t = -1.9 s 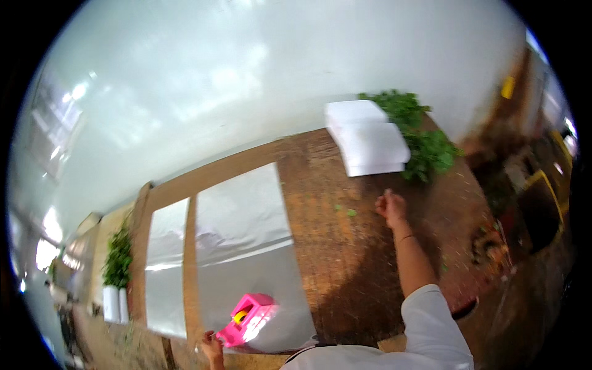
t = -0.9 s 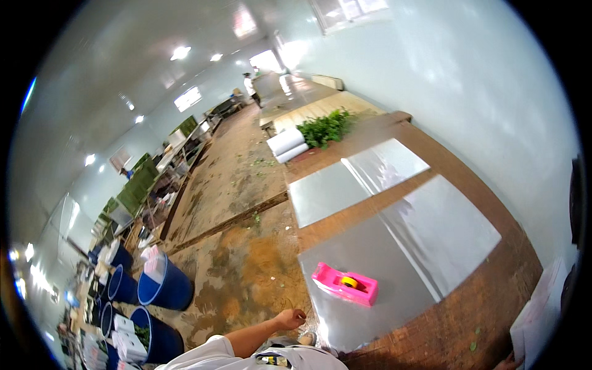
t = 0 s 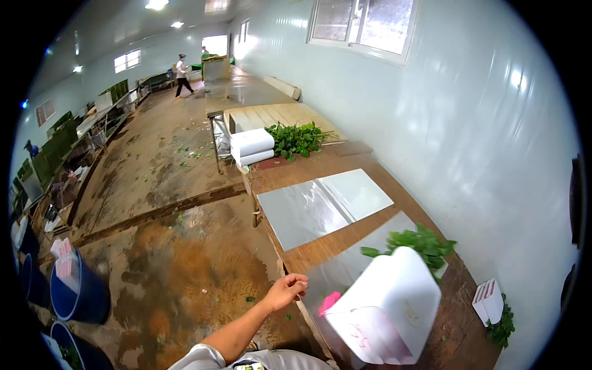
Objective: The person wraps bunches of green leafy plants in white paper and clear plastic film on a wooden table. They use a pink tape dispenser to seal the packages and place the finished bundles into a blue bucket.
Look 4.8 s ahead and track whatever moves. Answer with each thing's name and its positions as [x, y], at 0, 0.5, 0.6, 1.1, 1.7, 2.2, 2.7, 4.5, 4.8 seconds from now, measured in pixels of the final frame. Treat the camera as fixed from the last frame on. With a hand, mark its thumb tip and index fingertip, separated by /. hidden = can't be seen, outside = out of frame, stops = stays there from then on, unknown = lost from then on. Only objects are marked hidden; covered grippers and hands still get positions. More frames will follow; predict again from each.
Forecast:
leafy bouquet wrapped in white corrugated paper: [396, 287] [329, 252] [325, 249] [313, 226] [329, 230] [352, 223] [341, 225] [338, 217] [338, 217]
clear plastic film sheet: [324, 205] [324, 205] [324, 205] [324, 205] [324, 205] [324, 205] [324, 205] [299, 217] [299, 221]
left hand: [304, 283]/[307, 282] [273, 233]/[288, 248] [269, 227]/[286, 243] [254, 216]/[278, 229] [263, 183]/[280, 195] [302, 181]/[309, 197] [295, 191]/[296, 203] [285, 237]/[286, 235] [292, 239]/[294, 238]
right hand: [375, 316]/[371, 310] [340, 275]/[334, 268] [337, 269]/[332, 261] [366, 244]/[360, 246] [363, 247]/[359, 242] [377, 250]/[375, 250] [367, 248]/[363, 253] [289, 241]/[293, 245] [299, 239]/[301, 241]

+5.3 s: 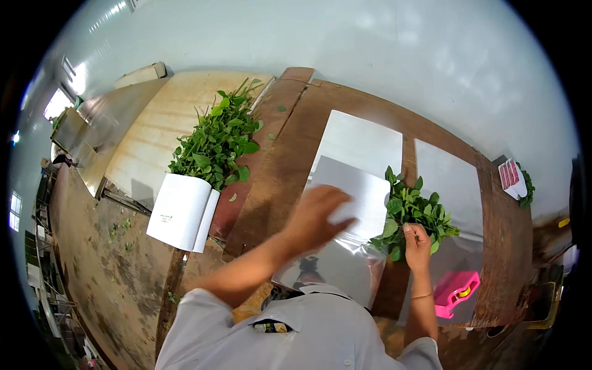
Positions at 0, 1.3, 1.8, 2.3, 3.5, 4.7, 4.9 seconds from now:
leafy bouquet wrapped in white corrugated paper: [379, 208] [378, 208] [373, 199] [366, 185] [377, 188] [380, 207] [381, 210]
clear plastic film sheet: [338, 242] [341, 226] [351, 215] [342, 216] [346, 198] [345, 193] [348, 192]
left hand: [351, 220]/[350, 201] [350, 200]/[345, 197] [359, 202]/[356, 196] [349, 282]/[353, 273] [343, 152]/[345, 146] [340, 223]/[357, 207] [341, 222]/[359, 207]
right hand: [407, 227]/[406, 231] [453, 290]/[444, 295] [366, 204]/[380, 205] [298, 202]/[298, 189] [351, 151]/[356, 111] [410, 273]/[412, 268] [458, 308]/[451, 310]

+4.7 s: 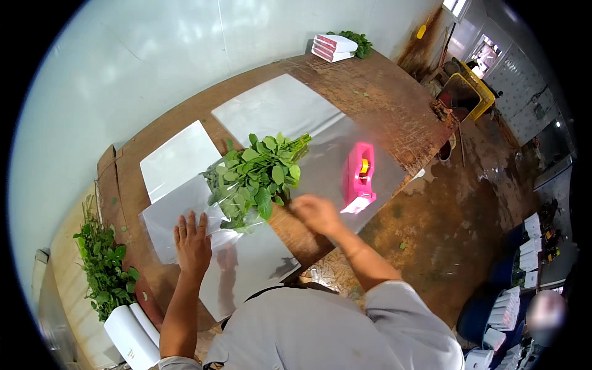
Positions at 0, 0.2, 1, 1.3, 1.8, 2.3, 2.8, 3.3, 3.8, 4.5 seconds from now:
leafy bouquet wrapped in white corrugated paper: [222, 194] [226, 194] [217, 200] [209, 192] [212, 193] stops
left hand: [206, 238]/[203, 216] [206, 237]/[203, 214] [208, 236]/[204, 213] [205, 228]/[199, 208] [204, 230]/[200, 211] [189, 264]/[179, 244] [356, 211]/[352, 213] [316, 221]/[311, 226] [145, 223]/[132, 215] [163, 264]/[165, 265]
right hand: [298, 210]/[297, 204] [382, 184]/[378, 191] [235, 221]/[237, 232] [242, 245]/[248, 253] [229, 226]/[231, 236] [301, 199]/[305, 206] [370, 232]/[370, 242] [333, 270]/[333, 274] [197, 270]/[201, 278] [219, 241]/[229, 244]

